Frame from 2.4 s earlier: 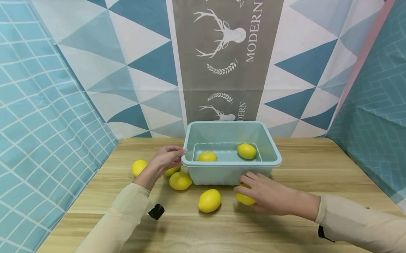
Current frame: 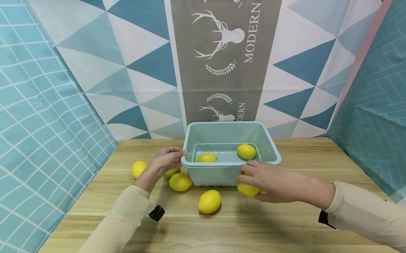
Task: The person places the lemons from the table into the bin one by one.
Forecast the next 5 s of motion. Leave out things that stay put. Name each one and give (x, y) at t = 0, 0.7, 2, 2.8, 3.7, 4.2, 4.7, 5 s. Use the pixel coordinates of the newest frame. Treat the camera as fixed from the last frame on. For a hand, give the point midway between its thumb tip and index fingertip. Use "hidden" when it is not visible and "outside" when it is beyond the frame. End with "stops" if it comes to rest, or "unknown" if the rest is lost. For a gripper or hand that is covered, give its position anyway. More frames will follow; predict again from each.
yellow lemon: (250, 186) (254, 173) (253, 148) (247, 135) (236, 127) (235, 134) (231, 162) (231, 162)
right hand: (243, 194) (246, 180) (246, 153) (240, 140) (229, 132) (230, 139) (235, 143) (239, 145)

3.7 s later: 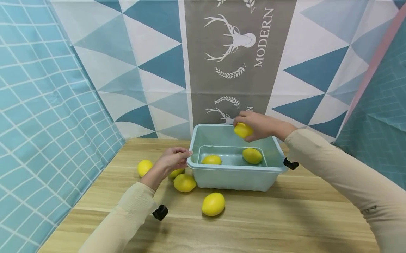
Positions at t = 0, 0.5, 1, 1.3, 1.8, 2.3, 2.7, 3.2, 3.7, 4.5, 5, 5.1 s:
yellow lemon: (244, 130) (243, 137) (238, 164) stops
left hand: (187, 154) (187, 154) (187, 154) (187, 154) (187, 154) (187, 155) (187, 153) (187, 153) (185, 154) (194, 177) (204, 193) (207, 197)
right hand: (237, 134) (237, 142) (242, 146) (247, 148) (250, 152) (259, 154) (268, 156) (274, 156) (278, 153) (281, 154) (280, 158) (277, 159)

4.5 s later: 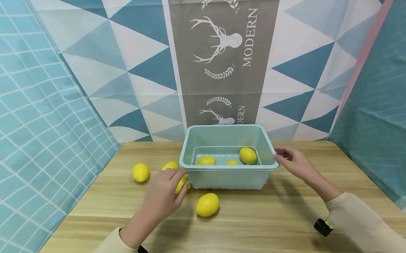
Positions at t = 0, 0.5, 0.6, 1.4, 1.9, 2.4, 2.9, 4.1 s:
left hand: (184, 179) (195, 195) (198, 198) (209, 202) (214, 203) (214, 202) (214, 202) (213, 205)

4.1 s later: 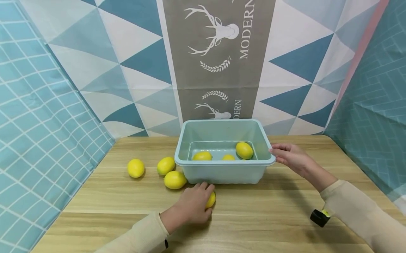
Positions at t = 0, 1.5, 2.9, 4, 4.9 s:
yellow lemon: (205, 199) (216, 214) (225, 200) (211, 156) (204, 133)
left hand: (209, 201) (219, 218) (229, 203) (214, 158) (205, 137)

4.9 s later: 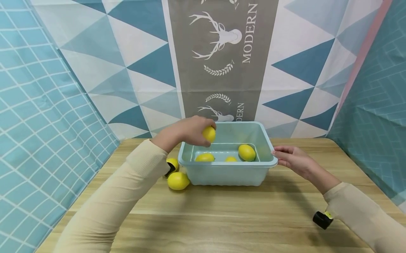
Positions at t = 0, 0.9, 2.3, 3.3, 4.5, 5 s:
yellow lemon: (207, 134) (217, 137) (224, 155) stops
left hand: (208, 138) (216, 142) (230, 142) (212, 157) (191, 183) (179, 187)

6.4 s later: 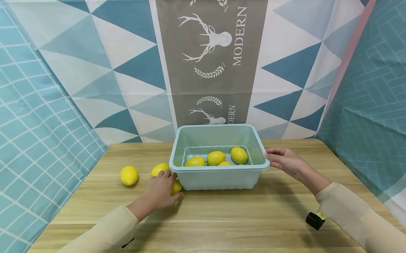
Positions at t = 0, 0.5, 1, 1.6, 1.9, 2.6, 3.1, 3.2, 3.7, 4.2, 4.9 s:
yellow lemon: (171, 186) (171, 186) (170, 192) (171, 192) (169, 195) (172, 204) (177, 206) (177, 205) (179, 203) (182, 203) (183, 197)
left hand: (175, 187) (174, 188) (172, 193) (173, 193) (171, 198) (175, 207) (180, 208) (180, 207) (183, 206) (184, 208) (185, 203)

